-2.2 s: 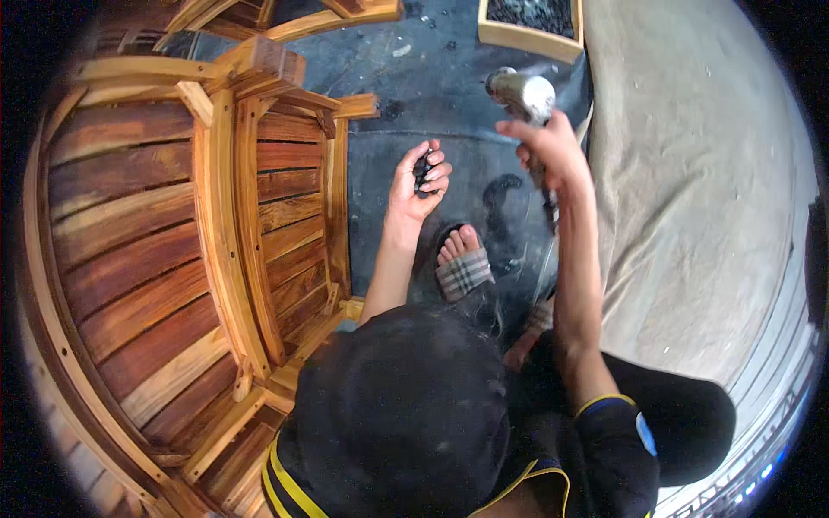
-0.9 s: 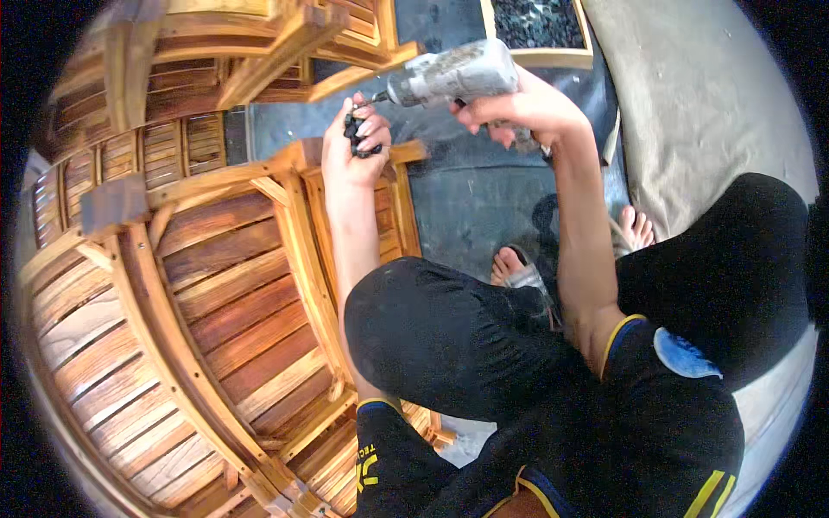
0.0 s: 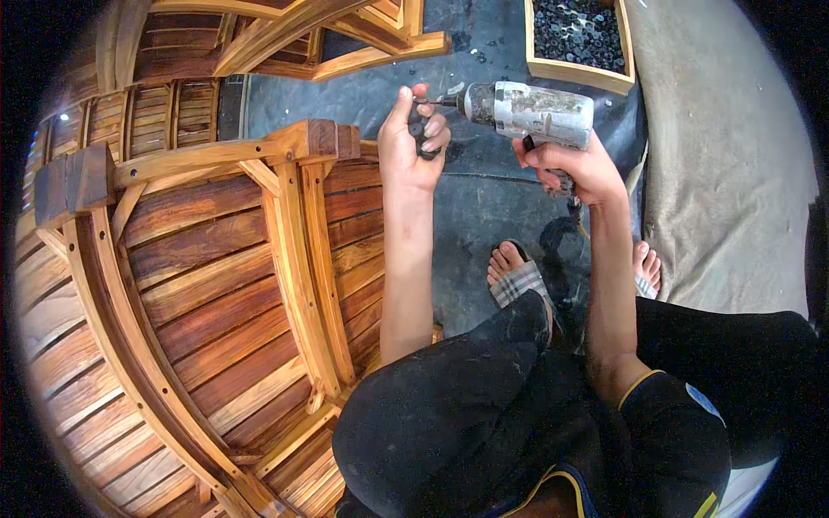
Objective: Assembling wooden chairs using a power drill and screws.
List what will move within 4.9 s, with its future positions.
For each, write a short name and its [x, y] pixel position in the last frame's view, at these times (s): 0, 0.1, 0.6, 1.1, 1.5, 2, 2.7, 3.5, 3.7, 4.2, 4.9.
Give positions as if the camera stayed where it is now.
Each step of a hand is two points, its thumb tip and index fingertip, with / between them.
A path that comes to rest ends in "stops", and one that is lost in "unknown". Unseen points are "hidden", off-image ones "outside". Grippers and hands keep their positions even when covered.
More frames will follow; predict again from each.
silver pneumatic drill: [534, 114] [534, 114] [528, 119] [535, 111] [537, 113] [533, 115] [529, 120] [529, 121] [526, 121] [519, 125] [518, 127]
handful of black rubber feet: [421, 132] [423, 129] [419, 141] [433, 147] [431, 147] [425, 151] [426, 142] [422, 133] [425, 135] [422, 146] [422, 147]
small metal screw: [422, 101] [424, 96] [413, 89] [419, 80] [419, 83] [417, 91] [412, 100] [418, 107] [419, 107] [415, 115] [416, 117]
left hand: [404, 89]/[421, 88] [402, 89]/[419, 87] [397, 96]/[416, 83] [410, 125]/[434, 113] [415, 115]/[425, 115] [408, 120]/[419, 120] [398, 107]/[414, 108] [398, 94]/[419, 99] [399, 95]/[421, 96] [390, 110]/[413, 108] [390, 111]/[412, 108]
right hand: [532, 159]/[522, 138] [526, 157]/[516, 135] [522, 161]/[506, 144] [531, 159]/[517, 136] [532, 162]/[519, 136] [529, 165]/[515, 138] [527, 170]/[513, 147] [529, 166]/[514, 147] [524, 166]/[510, 146] [519, 171]/[506, 154] [517, 175]/[501, 148]

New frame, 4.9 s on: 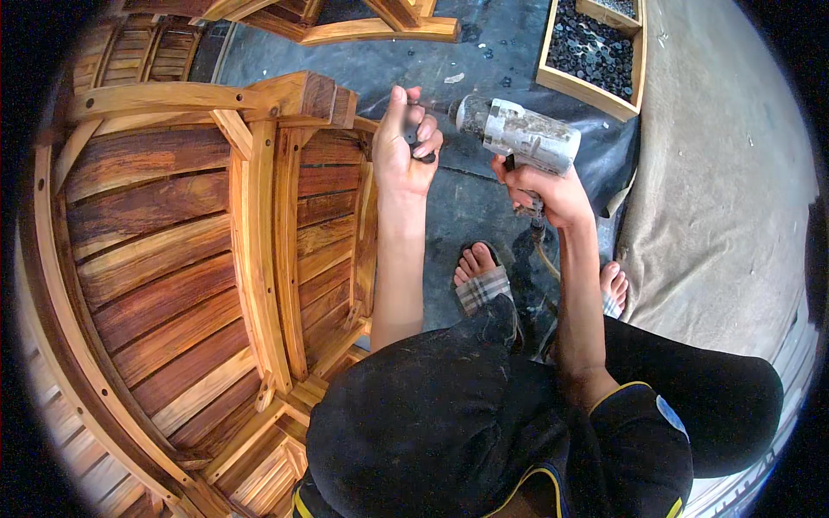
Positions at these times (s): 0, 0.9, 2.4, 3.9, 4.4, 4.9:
silver pneumatic drill: [521, 135] [503, 134] [508, 137] [495, 128] stops
handful of black rubber feet: [414, 136] [396, 161] [434, 212] [425, 212] [434, 211] [434, 208]
round black rubber foot: [409, 104] [373, 101] [386, 101] [376, 102] [389, 101] [384, 103]
small metal screw: [416, 104] [385, 103] [393, 102] [383, 103] [396, 102] [391, 105]
left hand: [389, 92]/[413, 94] [374, 114]/[386, 97] [429, 180]/[442, 175] [423, 181]/[437, 188] [431, 179]/[444, 189] [432, 178]/[444, 188]
right hand: [510, 182]/[498, 152] [496, 182]/[478, 153] [502, 186]/[489, 166] [494, 183]/[477, 160] [504, 186]/[487, 162] [501, 185]/[484, 162]

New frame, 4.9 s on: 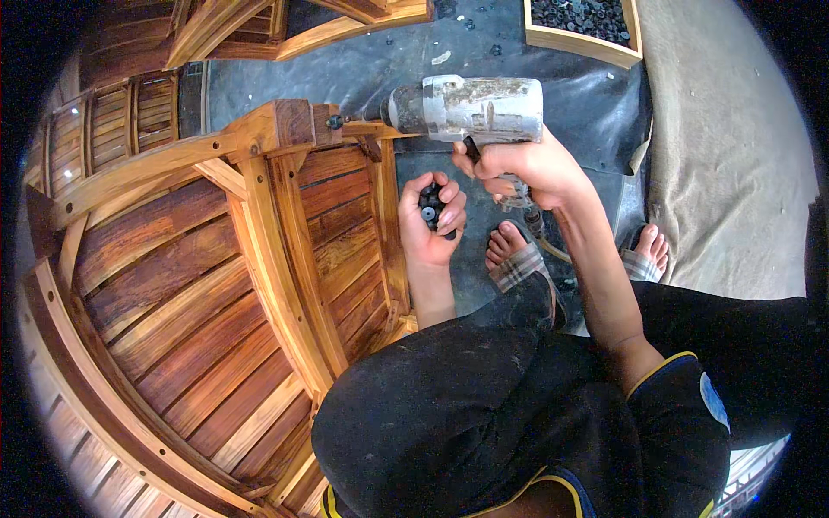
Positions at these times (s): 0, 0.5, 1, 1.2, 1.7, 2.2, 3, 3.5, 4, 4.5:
round black rubber foot: [334, 122] [338, 118] [340, 116] [338, 117] [342, 116] [336, 115] [333, 120] [335, 120] [338, 118] [317, 126]

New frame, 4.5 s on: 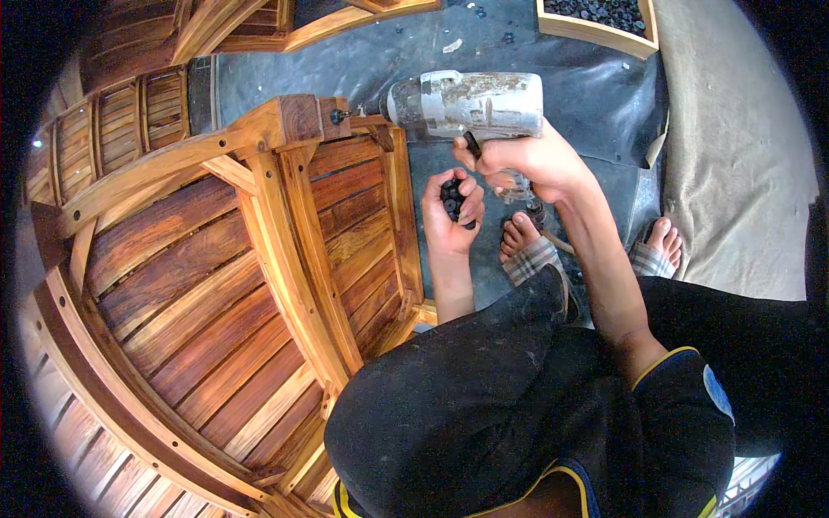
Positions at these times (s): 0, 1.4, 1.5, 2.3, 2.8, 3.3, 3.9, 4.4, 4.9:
silver pneumatic drill: [470, 106] [499, 115] [494, 111] stops
handful of black rubber feet: [452, 201] [450, 196] [453, 197] [473, 199] [494, 187] [503, 179] [499, 185] [497, 181] [504, 180]
left hand: [445, 171]/[457, 178] [436, 172]/[445, 161] [437, 173]/[447, 162] [465, 173]/[476, 172] [480, 162]/[493, 148] [485, 155]/[503, 137] [484, 163]/[501, 141] [482, 157]/[498, 133] [490, 154]/[504, 143]
right hand: [485, 167]/[460, 147] [525, 137]/[526, 107] [515, 133]/[517, 101] [609, 198]/[613, 174] [589, 151]/[595, 138] [524, 192]/[519, 162] [533, 187]/[520, 171] [526, 180]/[514, 158] [524, 164]/[517, 151]

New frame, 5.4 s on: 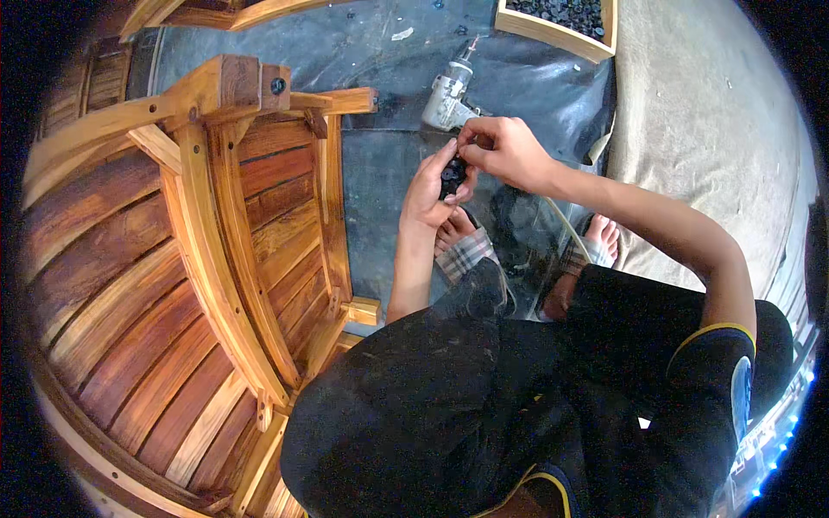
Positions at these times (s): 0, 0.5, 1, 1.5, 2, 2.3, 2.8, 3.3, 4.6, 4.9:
silver pneumatic drill: [448, 100] [448, 100] [444, 98] [434, 97] [497, 71] [499, 69] [503, 72] [502, 74] [515, 60] [513, 62]
handful of black rubber feet: [452, 176] [413, 182] [387, 178] [373, 142] [367, 69] [372, 64] [368, 64] [377, 64] [373, 89] [367, 83]
left hand: [448, 140]/[466, 156] [405, 149]/[418, 170] [374, 148]/[388, 152] [350, 105]/[371, 105] [340, 25]/[374, 17] [348, 18]/[383, 13] [347, 19]/[382, 16] [352, 20]/[385, 12] [354, 56]/[385, 52] [349, 50]/[374, 53]
right hand: [467, 150]/[466, 147] [447, 136]/[451, 108] [459, 130]/[470, 102] [429, 153]/[431, 102] [489, 127]/[478, 96] [496, 122]/[483, 100] [500, 125]/[482, 91] [501, 123]/[486, 94] [505, 128]/[480, 93] [503, 130]/[479, 94]

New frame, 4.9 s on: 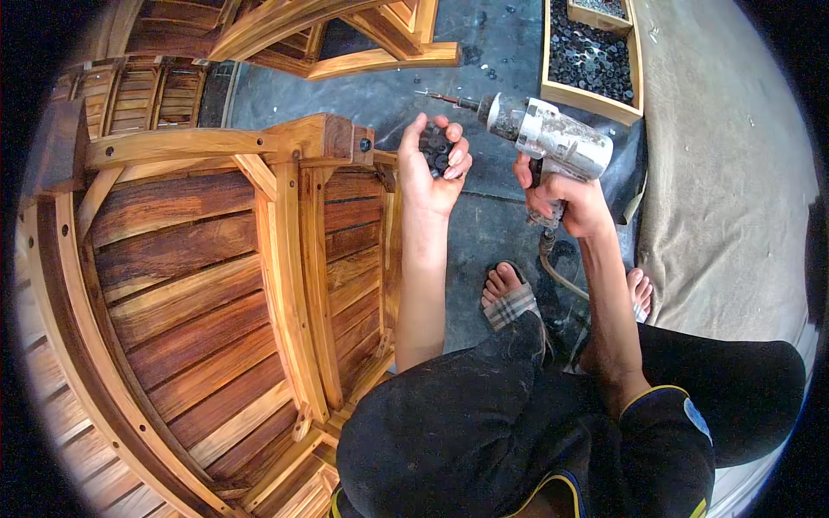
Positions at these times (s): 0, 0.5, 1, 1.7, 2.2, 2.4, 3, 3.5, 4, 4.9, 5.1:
silver pneumatic drill: [551, 136] [551, 137] [561, 140] [544, 148] [529, 154] [521, 159] [500, 157] stops
handful of black rubber feet: [435, 149] [434, 147] [430, 148] [427, 153] [409, 171] [396, 184] [386, 190] [384, 194] [384, 193] [449, 227] [446, 231]
round black rubber foot: hidden hidden [420, 106] [408, 106] [383, 119] [369, 131] [355, 136] stops
small metal screw: [422, 92] [422, 91] [429, 97] [417, 109] [392, 122] [378, 133] [364, 137] [356, 137] stops
left hand: [420, 118]/[441, 123] [419, 117]/[439, 122] [405, 108]/[427, 101] [393, 111]/[416, 95] [370, 126]/[390, 111] [354, 138]/[373, 119] [349, 148]/[362, 122] [347, 149]/[355, 123] [349, 150]/[356, 123] [437, 196]/[456, 188] [436, 202]/[454, 184]
right hand: [543, 194]/[525, 164] [545, 197]/[525, 164] [553, 198]/[535, 172] [538, 202]/[522, 172] [527, 206]/[505, 177] [520, 212]/[499, 184] [499, 211]/[478, 187] [493, 214]/[470, 182] [494, 215]/[471, 183] [495, 212]/[475, 187] [496, 212]/[476, 187]

